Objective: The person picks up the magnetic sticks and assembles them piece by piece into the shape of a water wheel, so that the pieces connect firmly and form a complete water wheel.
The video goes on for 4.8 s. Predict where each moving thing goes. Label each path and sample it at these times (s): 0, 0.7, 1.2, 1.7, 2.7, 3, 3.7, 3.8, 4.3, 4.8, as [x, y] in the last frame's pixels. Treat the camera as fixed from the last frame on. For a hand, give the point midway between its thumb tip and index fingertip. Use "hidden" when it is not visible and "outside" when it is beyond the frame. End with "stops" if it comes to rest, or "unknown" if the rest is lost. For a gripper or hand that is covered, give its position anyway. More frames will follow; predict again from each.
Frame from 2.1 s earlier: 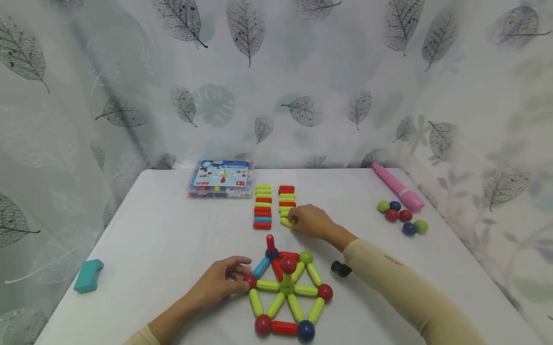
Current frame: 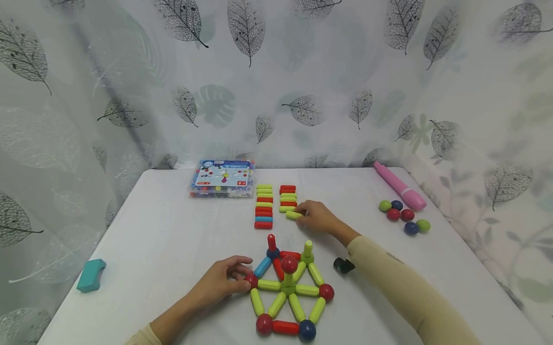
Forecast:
lime green magnetic stick: [294, 216] [301, 212] [306, 243] [301, 247] stops
red magnetic stick: [264, 225] [264, 225] [264, 225] [264, 225] [264, 225] [264, 226] [255, 228] [256, 232] [276, 247] [278, 246]
left hand: [255, 274] [255, 274] [255, 274] [255, 274] [261, 226] [261, 229] [252, 226] [254, 229] [273, 241] [276, 243]
right hand: [298, 217] [302, 217] [307, 248] [302, 253] [333, 247] [333, 247] [332, 248] stops

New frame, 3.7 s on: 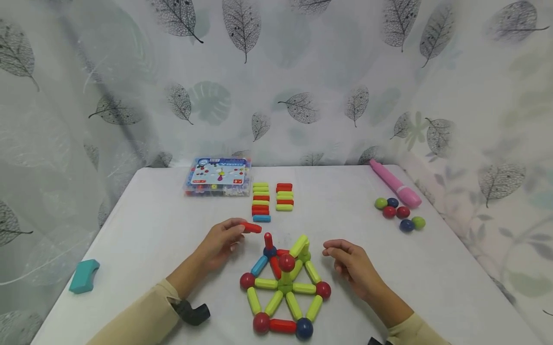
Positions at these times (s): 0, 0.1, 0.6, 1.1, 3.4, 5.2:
red magnetic stick: [251, 227] [253, 231] [273, 246] stops
lime green magnetic ball: [418, 222] [418, 222] [418, 222] [418, 222] [402, 204] [307, 236]
left hand: [249, 225] [251, 227] [270, 240] [273, 241] [254, 277] [253, 278]
right hand: [329, 247] [328, 247] [328, 250] [326, 248] [403, 205] [409, 210]

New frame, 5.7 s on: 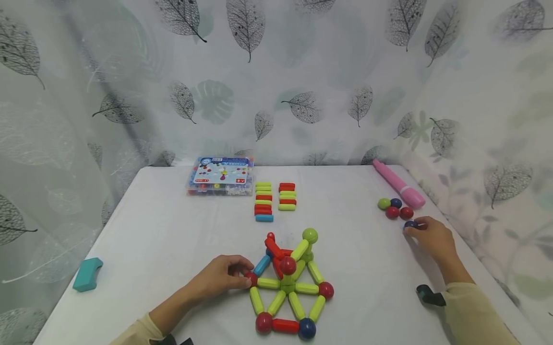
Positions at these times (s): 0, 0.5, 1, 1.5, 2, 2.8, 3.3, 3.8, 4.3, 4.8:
dark blue magnetic ball: [411, 226] [330, 202] [272, 226] stops
left hand: [255, 278] [255, 277] [256, 277] [256, 269] [272, 257] [258, 273] [259, 279] stops
right hand: [414, 225] [335, 201] [276, 225] [275, 227] [304, 221] [322, 252] unknown

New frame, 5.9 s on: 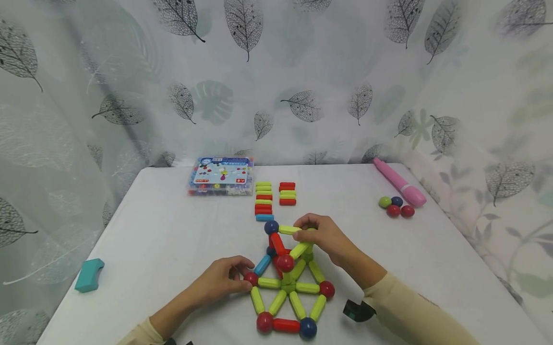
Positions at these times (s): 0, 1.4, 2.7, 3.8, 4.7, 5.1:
lime green magnetic stick: [289, 230] [255, 257] stops
left hand: [257, 279] [257, 278] [257, 279] [261, 241] [264, 242] [268, 250]
right hand: [296, 231] [321, 232] [304, 231] [314, 251] [323, 269] [327, 278]

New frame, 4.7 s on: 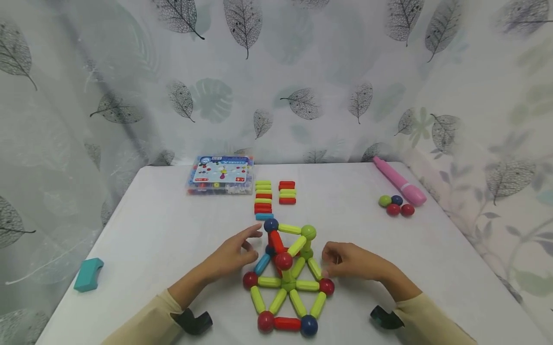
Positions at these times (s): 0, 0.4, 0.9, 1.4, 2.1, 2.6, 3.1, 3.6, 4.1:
magnetic stick wheel assembly: [289, 283] [289, 281] [290, 276] [290, 272] stops
red magnetic stick: [287, 201] [287, 201] [287, 201] [287, 201] [289, 206] [291, 218] [289, 226] stops
left hand: [264, 241] [268, 249] [257, 285] [250, 271] [256, 260] [256, 256] stops
right hand: [323, 268] [327, 277] [304, 242] [297, 212] [295, 208] [292, 222] [290, 230] [293, 200] [295, 202]

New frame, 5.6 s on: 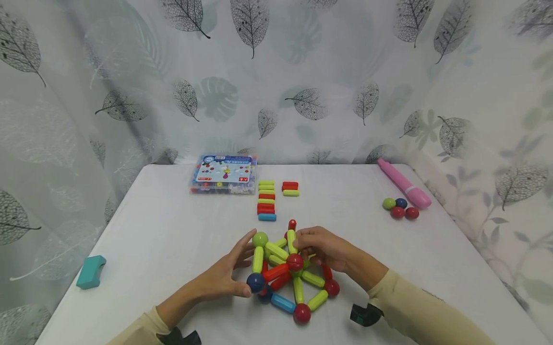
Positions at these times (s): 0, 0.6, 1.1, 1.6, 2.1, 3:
red magnetic ball: [397, 213] [397, 213] [387, 211] [378, 209] [295, 215] [294, 218]
right hand: [297, 246] [297, 243] [391, 203] [376, 210] [298, 215] [302, 232]

